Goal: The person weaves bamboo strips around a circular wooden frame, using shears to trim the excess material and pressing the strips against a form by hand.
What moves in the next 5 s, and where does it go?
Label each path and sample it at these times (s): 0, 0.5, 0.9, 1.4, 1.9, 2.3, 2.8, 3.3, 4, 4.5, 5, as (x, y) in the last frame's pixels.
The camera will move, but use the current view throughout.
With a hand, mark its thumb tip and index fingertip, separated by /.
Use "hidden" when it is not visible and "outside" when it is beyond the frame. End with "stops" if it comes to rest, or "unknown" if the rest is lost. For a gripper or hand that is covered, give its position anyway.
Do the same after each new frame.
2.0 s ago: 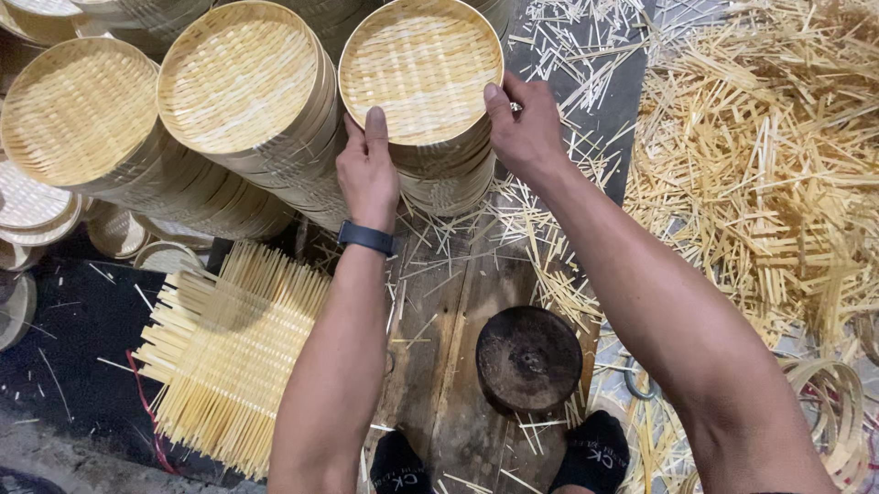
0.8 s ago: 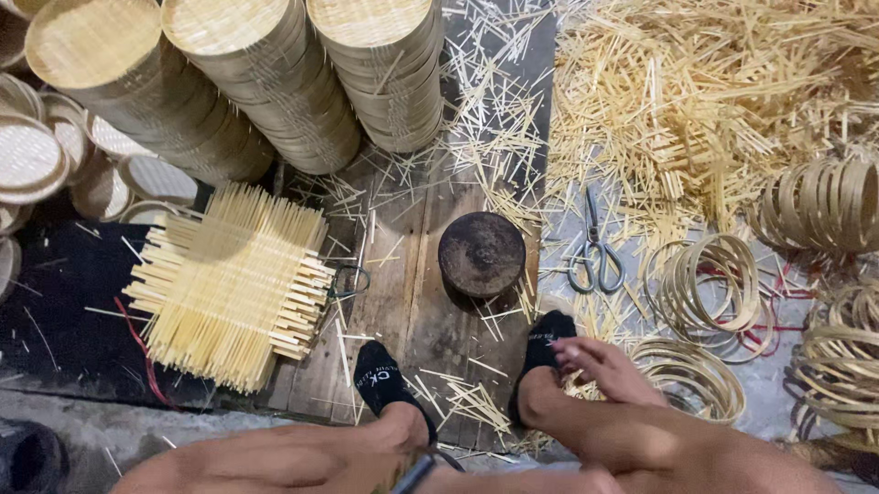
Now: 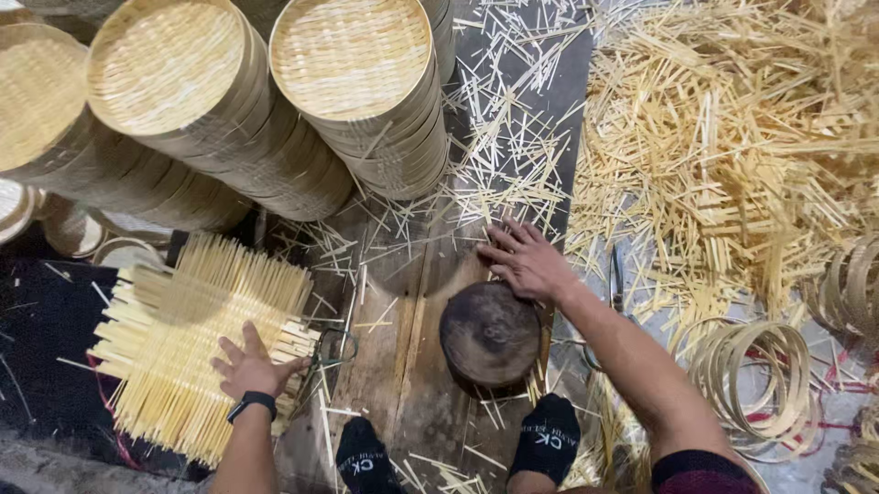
woven bamboo mat: (203, 343) (203, 343) (203, 343) (203, 343) (176, 354) (477, 327) (509, 333) (502, 325) (502, 321) (511, 316) (505, 307)
bunch of thin bamboo hoops: (751, 381) (751, 381) (751, 381) (751, 381) (751, 381) (751, 381) (751, 381) (751, 381) (751, 381) (772, 370) (740, 394)
bunch of bamboo scraps: (511, 203) (481, 149) (489, 177) hidden hidden hidden hidden hidden hidden hidden hidden
left hand: (307, 362)/(243, 321) (311, 362)/(251, 329) (309, 363)/(246, 328) (285, 365)/(284, 346) (207, 325)/(204, 327) (493, 431)/(504, 403) (485, 365)/(465, 330) (474, 365)/(454, 331) (487, 383)/(508, 342) (490, 366)/(514, 339) (497, 373)/(510, 321)
right hand: (493, 264)/(482, 236) (485, 165)/(488, 126) (517, 207)/(496, 190) (570, 360)/(563, 343) (563, 335)/(570, 326) (643, 369)/(586, 362) (578, 373)/(578, 361) (537, 376)/(558, 350) (540, 368)/(561, 347) (742, 399)/(744, 396) (715, 445)/(717, 438)

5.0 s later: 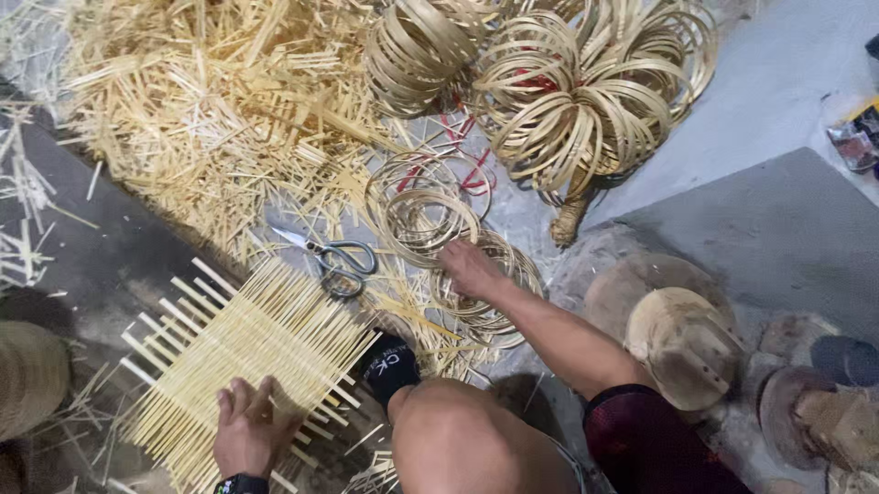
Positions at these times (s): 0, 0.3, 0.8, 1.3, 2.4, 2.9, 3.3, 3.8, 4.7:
thin bamboo hoop: hidden hidden hidden hidden (407, 296) (270, 323) (333, 378) (364, 459) (282, 424)
bunch of thin bamboo hoops: (429, 224) (431, 224) (431, 219) (412, 215) stops
left hand: (304, 415)/(265, 379) (255, 389)/(247, 371) (300, 458)/(294, 423) (277, 384)/(261, 373) (334, 286)/(351, 288) (189, 372)/(208, 366) (206, 417)/(240, 390) (219, 415)/(293, 432) (181, 442)/(203, 457)
right hand: (447, 267)/(444, 262) (453, 274)/(443, 258) (457, 276)/(460, 268) (427, 260)/(427, 253) (424, 244)/(417, 229) (405, 210)/(407, 178) (232, 337)/(229, 323) (290, 451)/(281, 459) (263, 337)/(300, 350)

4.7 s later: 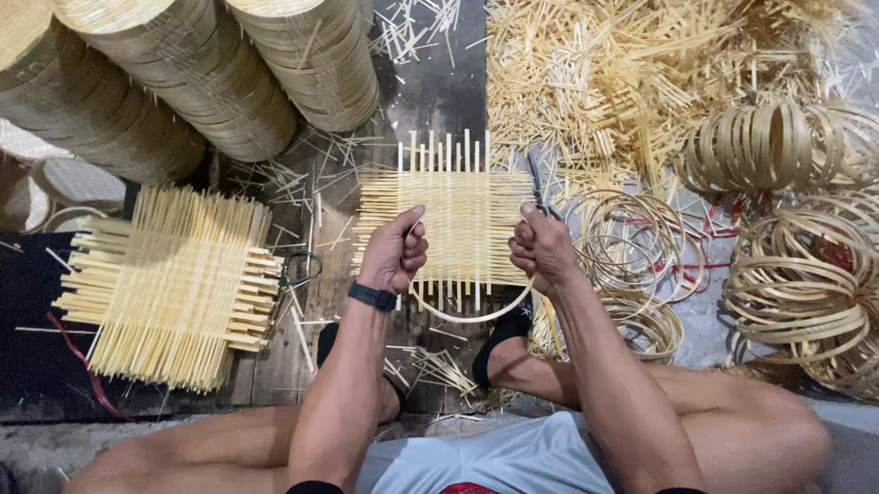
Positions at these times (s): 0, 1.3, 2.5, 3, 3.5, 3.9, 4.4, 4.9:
woven bamboo mat: (446, 226) (446, 226) (446, 226) (450, 220) (446, 224) (442, 237) (465, 203) (452, 233)
thin bamboo hoop: (471, 263) (447, 235) (445, 241) (449, 234) (446, 231) (442, 245) (461, 207) hidden
metal shears: (540, 199) (540, 199) (540, 199) (540, 199) (540, 199) (540, 199) (540, 199) (536, 218)
left hand: (419, 207)/(416, 228) (400, 231)/(398, 225) (402, 240)/(397, 236) (438, 194)/(441, 189) (442, 194)/(439, 194) (436, 198)/(431, 207) (464, 187)/(450, 165) (426, 289)/(438, 279)
right hand: (525, 204)/(533, 236) (491, 227)/(494, 221) (490, 230)/(493, 226) (427, 285)/(425, 239) (448, 199)/(449, 182) (456, 197)/(453, 199) (606, 174)/(616, 174) (544, 248)/(546, 248)

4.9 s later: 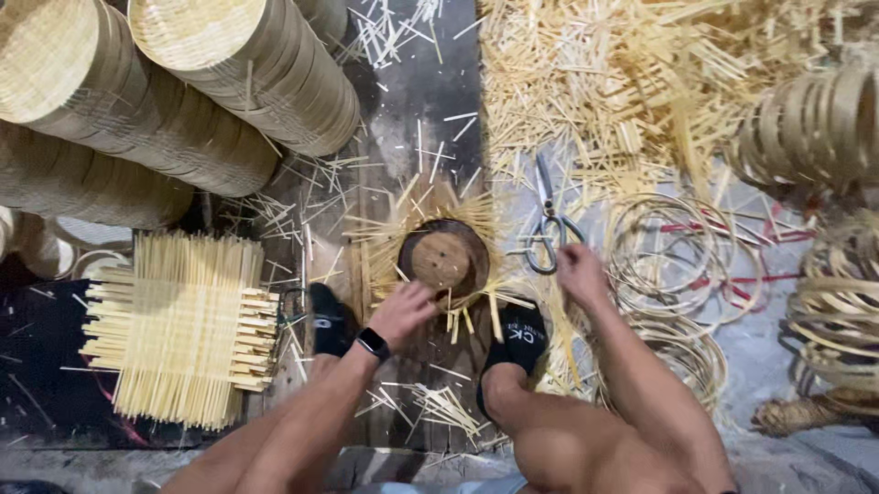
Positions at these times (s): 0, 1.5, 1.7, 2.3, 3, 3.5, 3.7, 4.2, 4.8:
woven bamboo mat: (442, 258) (429, 246) (434, 251) (443, 249) (449, 259) (448, 256) (443, 255) (447, 258) (453, 263)
dark round wooden form: (444, 259) (432, 239) (437, 245) (446, 245) (456, 256) (448, 252) (442, 253) (447, 256) (450, 261)
metal shears: (549, 217) (490, 260) (544, 256) (530, 248) (509, 232) (521, 239) (519, 243) (534, 239) (524, 237)
left hand: (422, 318)/(432, 307) (458, 269)/(425, 220) (454, 283)/(436, 227) (465, 277)/(461, 230) (453, 291)/(475, 250) (476, 279)/(444, 221) (471, 289)/(456, 235) (464, 291)/(469, 249) (471, 286)/(451, 236)
right hand: (558, 254)/(561, 252) (478, 285)/(486, 298) (520, 284)/(542, 294) (538, 256)/(553, 250) (516, 246)/(544, 221) (525, 257)/(556, 250) (541, 258)/(550, 244) (548, 243)/(556, 234) (540, 240)/(544, 231)

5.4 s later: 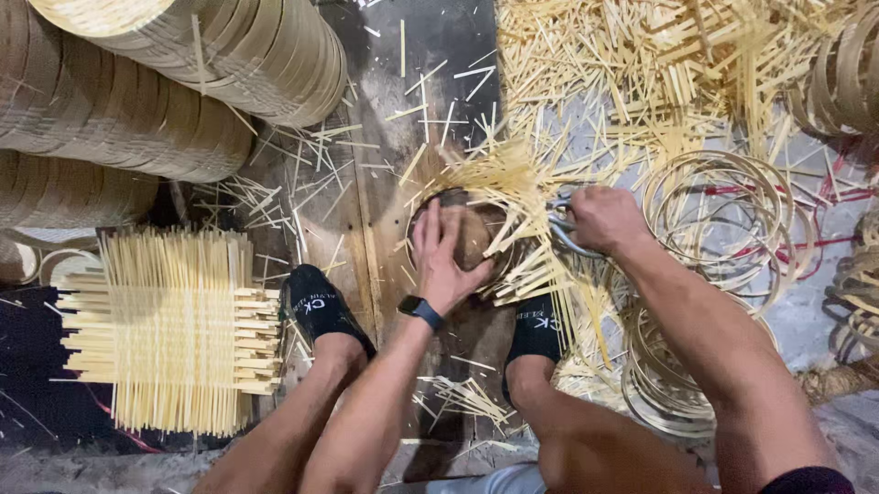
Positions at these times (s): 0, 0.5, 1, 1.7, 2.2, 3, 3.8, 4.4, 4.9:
woven bamboo mat: (464, 239) (463, 244) (458, 245) (451, 237) (444, 237) (471, 254) (469, 253) (465, 236) (460, 236)
thin bamboo hoop: (464, 239) (463, 244) (458, 245) (451, 237) (444, 237) (471, 254) (469, 253) (465, 236) (460, 236)
dark round wooden form: (461, 237) (461, 242) (456, 244) (451, 235) (444, 235) (471, 254) (468, 251) (464, 231) (490, 242)
metal shears: (556, 213) (562, 218) (567, 229) (699, 219) (665, 118) (581, 193) stops
bunch of bamboo strip ends: (533, 233) (533, 233) (534, 226) (671, 103) (621, 65) hidden hidden hidden hidden
left hand: (485, 279)/(478, 223) (498, 277)/(479, 220) (487, 276)/(491, 227) (480, 241)/(445, 198) (459, 242)/(431, 197) (467, 200)/(456, 197) (425, 246)/(419, 241) (440, 261)/(446, 262) (448, 233)/(448, 210)
right hand: (566, 219)/(583, 213) (561, 226)/(580, 205) (562, 228)/(559, 204) (694, 226)/(738, 236) (649, 120)/(681, 129) (505, 240)/(511, 241) (515, 255)/(516, 259) (504, 259)/(502, 268) (479, 243)/(514, 211)

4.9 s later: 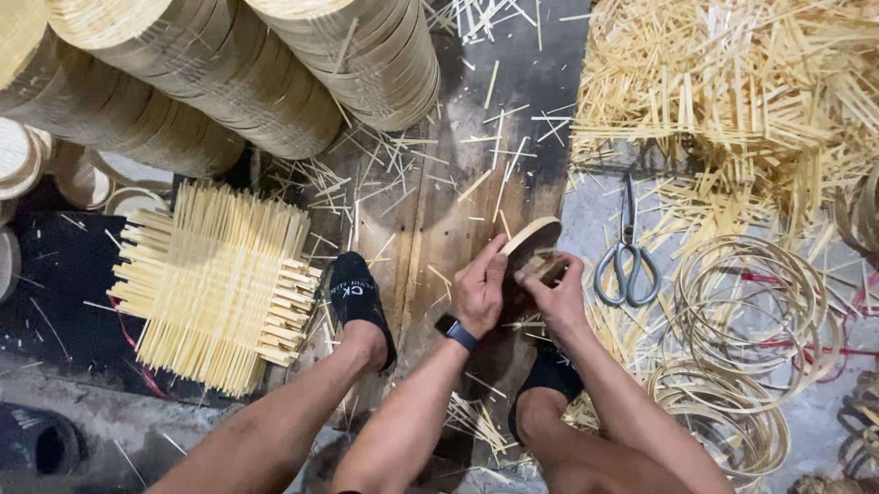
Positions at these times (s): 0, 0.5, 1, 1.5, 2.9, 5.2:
woven bamboo mat: (522, 258) (465, 240) (532, 194) outside hidden hidden
thin bamboo hoop: (522, 258) (465, 240) (532, 194) outside hidden hidden
dark round wooden form: (538, 272) (611, 258) (606, 258) (604, 257) (499, 250) hidden
woven bamboo mat: (216, 285) (216, 285) (216, 285) (216, 285) (216, 285) (452, 234)
left hand: (500, 255)/(501, 235) (450, 229)/(437, 216) (483, 244)/(501, 231) outside/(296, 9) (429, 238)/(433, 221) (484, 328)/(506, 317)
right hand: (520, 273)/(557, 251) (590, 272)/(637, 228) (576, 276)/(615, 226) (575, 275)/(618, 224) (549, 250)/(544, 260) (612, 281)/(570, 279)

